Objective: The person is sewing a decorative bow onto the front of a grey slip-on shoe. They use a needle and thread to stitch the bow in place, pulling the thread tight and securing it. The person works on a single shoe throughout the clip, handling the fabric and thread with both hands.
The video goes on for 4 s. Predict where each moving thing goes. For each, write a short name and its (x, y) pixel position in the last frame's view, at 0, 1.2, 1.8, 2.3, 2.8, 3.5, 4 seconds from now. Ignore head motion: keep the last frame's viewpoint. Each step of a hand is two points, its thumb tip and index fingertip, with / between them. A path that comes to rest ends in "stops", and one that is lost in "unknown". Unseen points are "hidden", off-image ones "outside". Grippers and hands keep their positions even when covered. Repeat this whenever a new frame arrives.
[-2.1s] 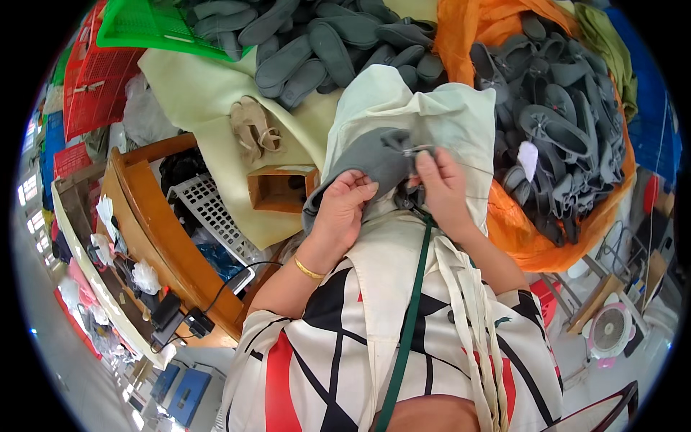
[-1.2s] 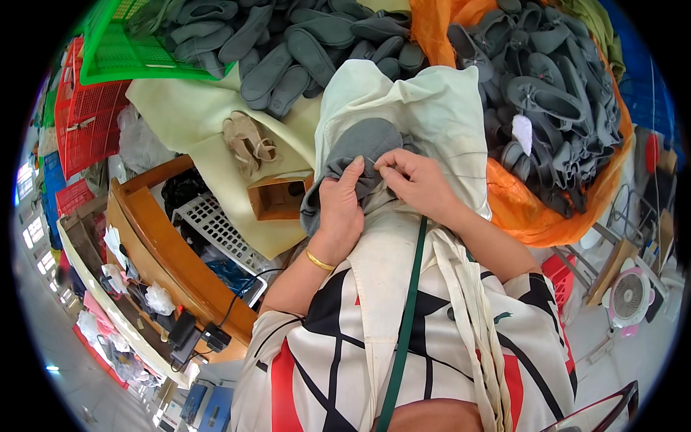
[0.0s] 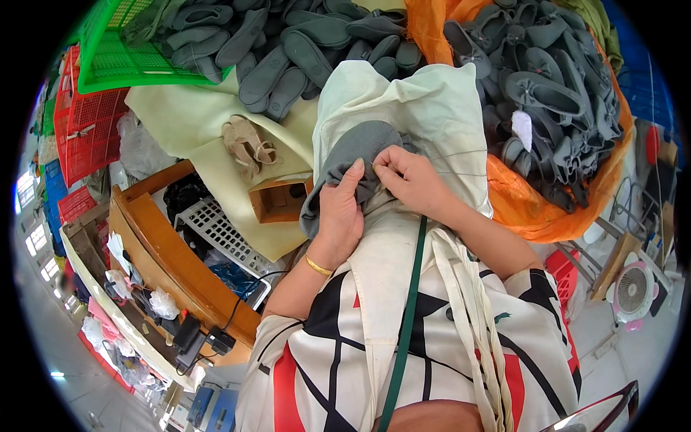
grey slip-on shoe with bow: (350, 160) (343, 168) (347, 168) (390, 117) (406, 155) (397, 157) (395, 152)
sewing needle with thread: (373, 164) (368, 160) (388, 152) (637, 187) (439, 172) (450, 174) (399, 175)
left hand: (358, 163)/(359, 154) (364, 167)/(369, 159) (365, 168)/(375, 163) (405, 140)/(392, 145) (407, 178)/(390, 174) (388, 185)/(391, 182) (384, 180)/(391, 180)
right hand: (379, 171)/(380, 171) (375, 158)/(376, 150) (395, 148)/(392, 151) (647, 193)/(646, 185) (446, 189)/(444, 176) (451, 182)/(453, 178) (409, 175)/(412, 169)

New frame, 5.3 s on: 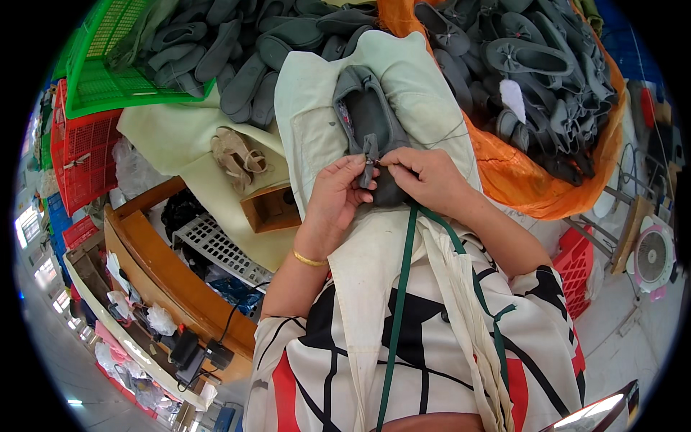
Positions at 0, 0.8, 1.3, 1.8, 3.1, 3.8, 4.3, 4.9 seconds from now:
sewing needle with thread: (377, 162) (397, 175) (397, 172) (396, 175) (381, 175) hidden hidden (389, 173)
left hand: (359, 157)/(369, 159) (384, 170)/(385, 165) (385, 170)/(385, 162) (384, 172)/(385, 166) (378, 184)/(375, 180) (383, 195)/(381, 185) (379, 189)/(377, 181) (380, 200)/(376, 190)
right hand: (394, 169)/(387, 164) (399, 174)/(396, 176) (400, 173)/(394, 171) (397, 174)/(394, 176) (392, 168)/(393, 161) (555, 116)/(547, 132) unknown

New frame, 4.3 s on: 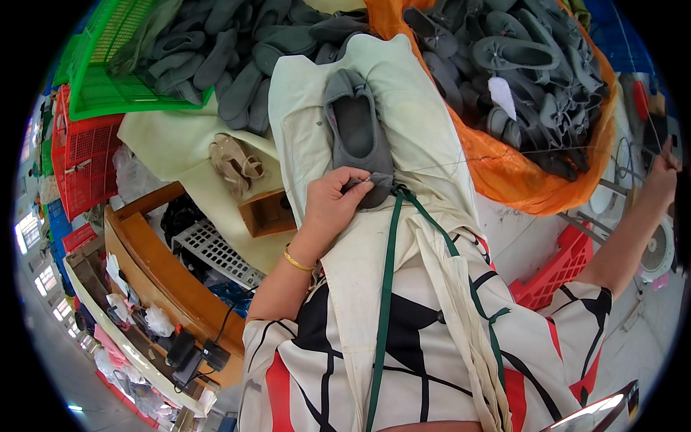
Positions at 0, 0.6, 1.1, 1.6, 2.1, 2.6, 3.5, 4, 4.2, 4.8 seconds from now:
grey slip-on shoe with bow: (358, 136) (354, 135) (353, 132) (353, 131) (352, 132) (352, 133) (353, 134) (350, 131) (349, 125) (359, 136)
sewing needle with thread: hidden (376, 169) (374, 172) (373, 174) (373, 174) (371, 176) (370, 175) (362, 173) (351, 174) hidden

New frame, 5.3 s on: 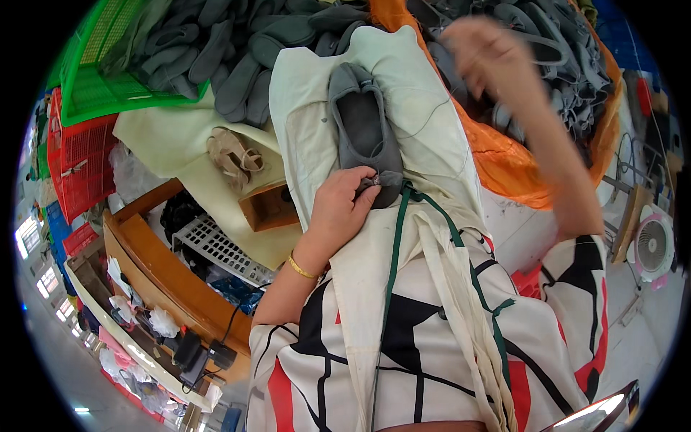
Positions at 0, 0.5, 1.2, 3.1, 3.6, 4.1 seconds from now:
right hand: (472, 48)/(460, 46) (398, 181)/(397, 179) (398, 193)/(397, 184) (374, 162)/(377, 160) (447, 39)/(438, 54) (583, 19)/(582, 18)

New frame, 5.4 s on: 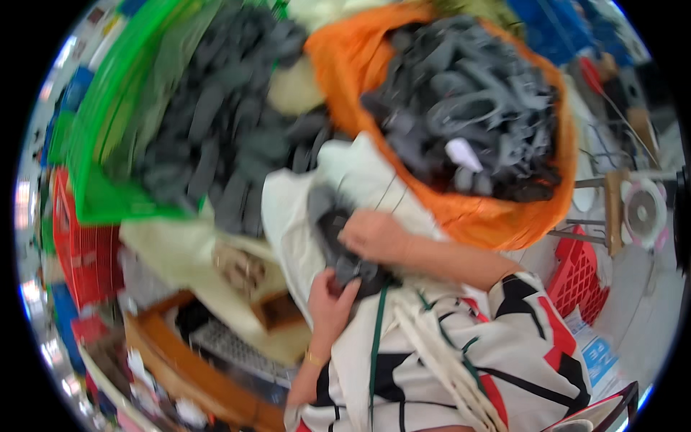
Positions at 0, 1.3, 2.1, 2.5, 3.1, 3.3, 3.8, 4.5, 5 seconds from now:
grey slip-on shoe with bow: (343, 243) (324, 257) (319, 257) (317, 258) (319, 255) (319, 255) (313, 255) (318, 255) (322, 256)
sewing needle with thread: hidden (412, 192) (312, 250) (311, 250) (330, 244) (333, 227) (326, 227) (355, 228) (402, 224)
left hand: (360, 281)/(341, 272) (275, 216)/(272, 218) (312, 259)/(302, 257) (311, 258)/(305, 256) (299, 251)/(305, 252) (291, 251)/(301, 255) (298, 253)/(300, 256) (292, 249)/(297, 255) (293, 250)/(284, 246)
right hand: (351, 237)/(361, 234) (415, 199)/(416, 193) (322, 250)/(309, 241) (321, 250)/(309, 242) (336, 244)/(344, 237) (336, 230)/(348, 224) (339, 186)/(349, 211) (369, 187)/(379, 208) (409, 223)/(406, 225)

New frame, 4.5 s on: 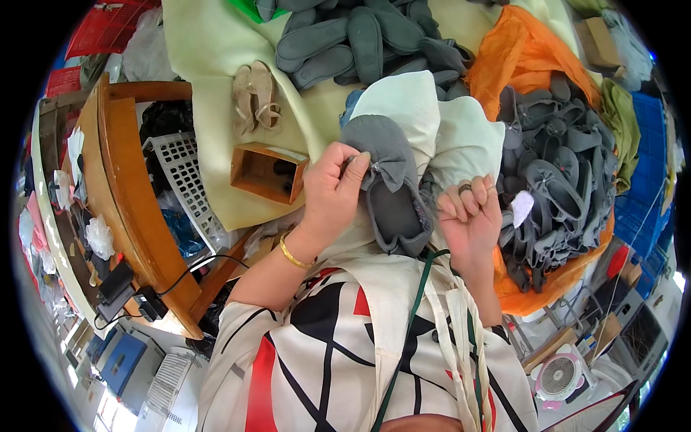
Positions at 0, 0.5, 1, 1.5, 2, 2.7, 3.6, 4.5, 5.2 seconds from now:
grey slip-on shoe with bow: (389, 186) (395, 193) (398, 198) (383, 195) (381, 192) (384, 196) (381, 192) (389, 198) (395, 195)
sewing needle with thread: (443, 194) (480, 231) (472, 206) (390, 177) (384, 173) (385, 163) (382, 162) (407, 132) (591, 278)
left hand: (368, 156)/(363, 165) (371, 160)/(366, 148) (409, 165)/(370, 149) (371, 153)/(366, 153) (371, 154)/(366, 153) (368, 151)/(367, 156) (365, 151)/(372, 152) (374, 153)/(370, 157) (379, 155)/(372, 159)
right hand: (488, 178)/(482, 205) (487, 238)/(480, 234) (478, 215)/(473, 208) (404, 189)/(399, 183) (397, 182)/(394, 174) (395, 178)/(396, 176) (392, 173)/(394, 168) (419, 127)/(409, 139) (598, 265)/(599, 259)

